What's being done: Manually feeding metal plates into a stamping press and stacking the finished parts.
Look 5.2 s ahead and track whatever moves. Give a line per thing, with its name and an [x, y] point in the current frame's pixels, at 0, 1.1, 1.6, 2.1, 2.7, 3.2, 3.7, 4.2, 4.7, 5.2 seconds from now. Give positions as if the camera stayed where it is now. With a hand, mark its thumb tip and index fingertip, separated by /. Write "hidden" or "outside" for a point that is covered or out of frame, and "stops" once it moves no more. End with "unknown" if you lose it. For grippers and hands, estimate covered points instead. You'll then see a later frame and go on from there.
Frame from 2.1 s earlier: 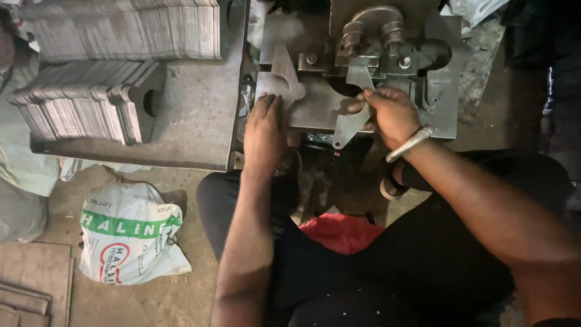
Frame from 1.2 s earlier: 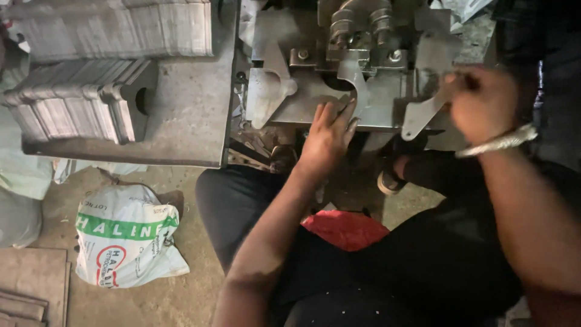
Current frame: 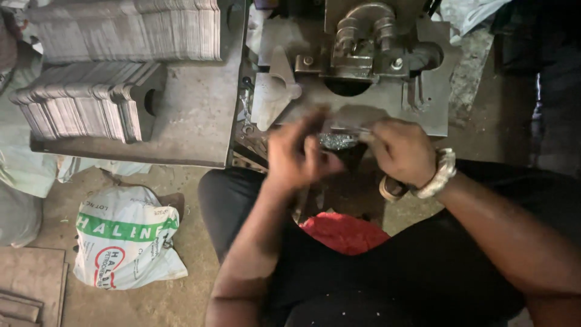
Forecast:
curved steel plate: [343, 130] [359, 101] [468, 68] hidden hidden hidden hidden hidden hidden hidden
curved steel plate: [288, 88] [344, 93] [371, 95] [366, 94] [356, 137] [361, 106] [359, 99] [465, 69] hidden hidden
curved steel plate: hidden [295, 83] [295, 83] [295, 83] [295, 83] [295, 83] [330, 91] [368, 91] [369, 91] [352, 123]
left hand: [329, 139]/[324, 116] [326, 128]/[335, 109] [364, 126]/[367, 104] [359, 126]/[363, 104] [317, 117]/[314, 97] [285, 111]/[283, 92] [311, 121]/[315, 98] [360, 125]/[364, 103] [361, 125]/[364, 102] [347, 133]/[343, 113]
right hand: [367, 140]/[357, 130] [371, 97]/[366, 100] [480, 53]/[480, 49] [451, 62]/[459, 54] [367, 134]/[359, 124] [362, 89]/[356, 97] [366, 91]/[361, 94] [473, 52]/[472, 52] [457, 44]/[466, 33] [371, 133]/[365, 117]

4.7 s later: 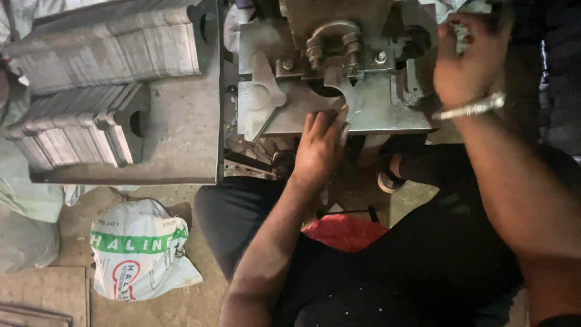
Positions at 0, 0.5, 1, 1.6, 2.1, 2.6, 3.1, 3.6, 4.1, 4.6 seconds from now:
curved steel plate: [350, 95] [334, 131] [346, 106] [343, 104] [447, 69] hidden hidden hidden hidden hidden
curved steel plate: [273, 94] [273, 94] [274, 96] [314, 106] [350, 92] [348, 96] [329, 124] [346, 103] [346, 109] [440, 85]
curved steel plate: hidden hidden hidden [272, 96] [272, 96] [272, 96] [272, 96] [273, 96] [273, 99] [346, 93]
left hand: [346, 130]/[346, 107] [330, 142]/[324, 122] [266, 122]/[257, 105] [298, 139]/[301, 118] [347, 128]/[345, 104] [345, 131]/[345, 106] [329, 147]/[326, 128] [267, 124]/[262, 106] [267, 128]/[270, 108] [343, 128]/[346, 105]
right hand: [437, 36]/[446, 24] [355, 138]/[348, 123] [346, 91]/[338, 100] [349, 96]/[344, 101] [457, 55]/[457, 49] [444, 39]/[447, 29] [347, 141]/[337, 126] [347, 89]/[341, 98] [344, 94]/[339, 102] [450, 69]/[450, 65]

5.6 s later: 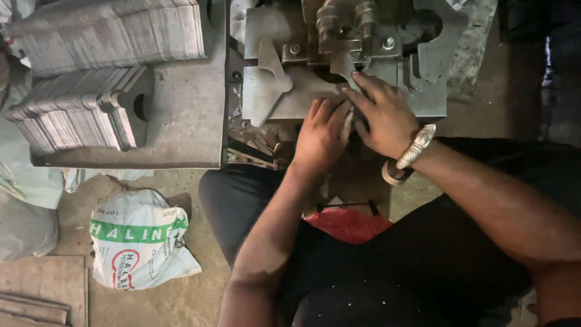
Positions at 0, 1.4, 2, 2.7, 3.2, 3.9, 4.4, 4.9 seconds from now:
curved steel plate: [350, 86] [358, 103] [459, 56] hidden hidden hidden hidden hidden
curved steel plate: [280, 81] [280, 81] [351, 84] [356, 89] [337, 123] [350, 97] [359, 98] [469, 41]
curved steel plate: hidden hidden [278, 83] [278, 83] [278, 83] [280, 84] [345, 92] [360, 87]
left hand: [349, 125]/[350, 102] [273, 112]/[271, 93] [343, 120]/[343, 101] [352, 122]/[352, 98] [326, 131]/[323, 111] [270, 113]/[267, 93] [323, 132]/[330, 107] [354, 123]/[355, 99]
right hand: [363, 122]/[348, 92] [364, 96]/[359, 99] [472, 39]/[465, 38] [453, 33]/[456, 26] [355, 127]/[343, 112] [352, 81]/[343, 90] [368, 92]/[367, 93] [487, 24]/[488, 18]

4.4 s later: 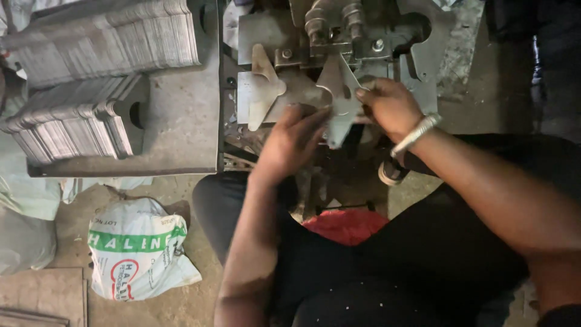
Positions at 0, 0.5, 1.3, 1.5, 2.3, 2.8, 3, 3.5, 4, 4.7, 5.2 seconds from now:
curved steel plate: [351, 100] [454, 41] hidden hidden hidden hidden hidden hidden hidden hidden hidden
curved steel plate: [336, 94] [351, 89] [340, 93] [328, 126] [343, 97] [392, 93] [449, 62] hidden hidden hidden hidden
rust-stained curved steel plate: [273, 85] [273, 85] [273, 85] [273, 85] [273, 86] [342, 89] [349, 88] [347, 92] [339, 101] [348, 101] [342, 102]
tarnished curved steel plate: hidden hidden hidden hidden hidden [273, 88] [273, 88] [273, 88] [273, 88] [278, 91] [308, 97]
left hand: [317, 134]/[323, 109] [347, 124]/[347, 101] [338, 132]/[334, 112] [308, 130]/[302, 107] [269, 116]/[268, 98] [334, 133]/[338, 108] [343, 123]/[343, 99] [343, 123]/[343, 99] [337, 136]/[332, 117] [272, 119]/[267, 103] [297, 130]/[299, 108]
right hand: [360, 93]/[358, 94] [470, 24]/[471, 18] [350, 122]/[337, 98] [350, 130]/[343, 123] [344, 80]/[338, 93] [399, 90]/[399, 87] [457, 46]/[460, 40] [437, 21]/[441, 16] [351, 124]/[340, 103] [347, 86]/[340, 96] [349, 90]/[345, 95]

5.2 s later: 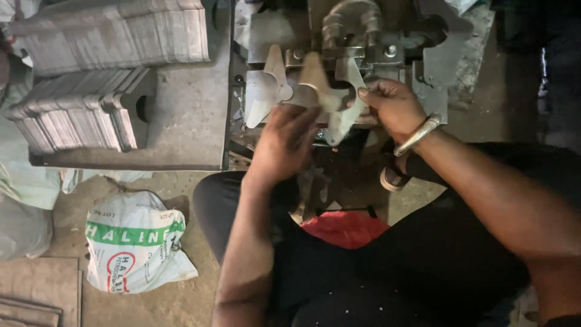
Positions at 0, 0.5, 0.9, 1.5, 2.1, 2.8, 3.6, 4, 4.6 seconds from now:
rust-stained curved steel plate: [357, 100] [494, 60] [474, 43] hidden hidden hidden hidden hidden hidden
tarnished curved steel plate: [325, 93] [362, 100] [364, 95] [361, 91] [358, 112] [363, 96] [480, 54] [491, 42] hidden
curved steel plate: [281, 88] [281, 88] [281, 88] [281, 88] [281, 88] [296, 91] [367, 94] [366, 89] [363, 89]
left hand: [312, 126]/[315, 104] [352, 135]/[360, 111] [356, 124]/[359, 105] [354, 119]/[355, 102] [295, 126]/[281, 91] [295, 122]/[288, 96] [358, 127]/[364, 102] [351, 127]/[361, 98] [356, 121]/[361, 93]
right hand: [365, 88]/[361, 93] [510, 40]/[506, 38] [483, 21]/[489, 18] [393, 91]/[387, 78] [359, 122]/[357, 122] [365, 83]/[355, 92] [494, 41]/[491, 40] [508, 24]/[506, 23] [472, 25]/[474, 18]

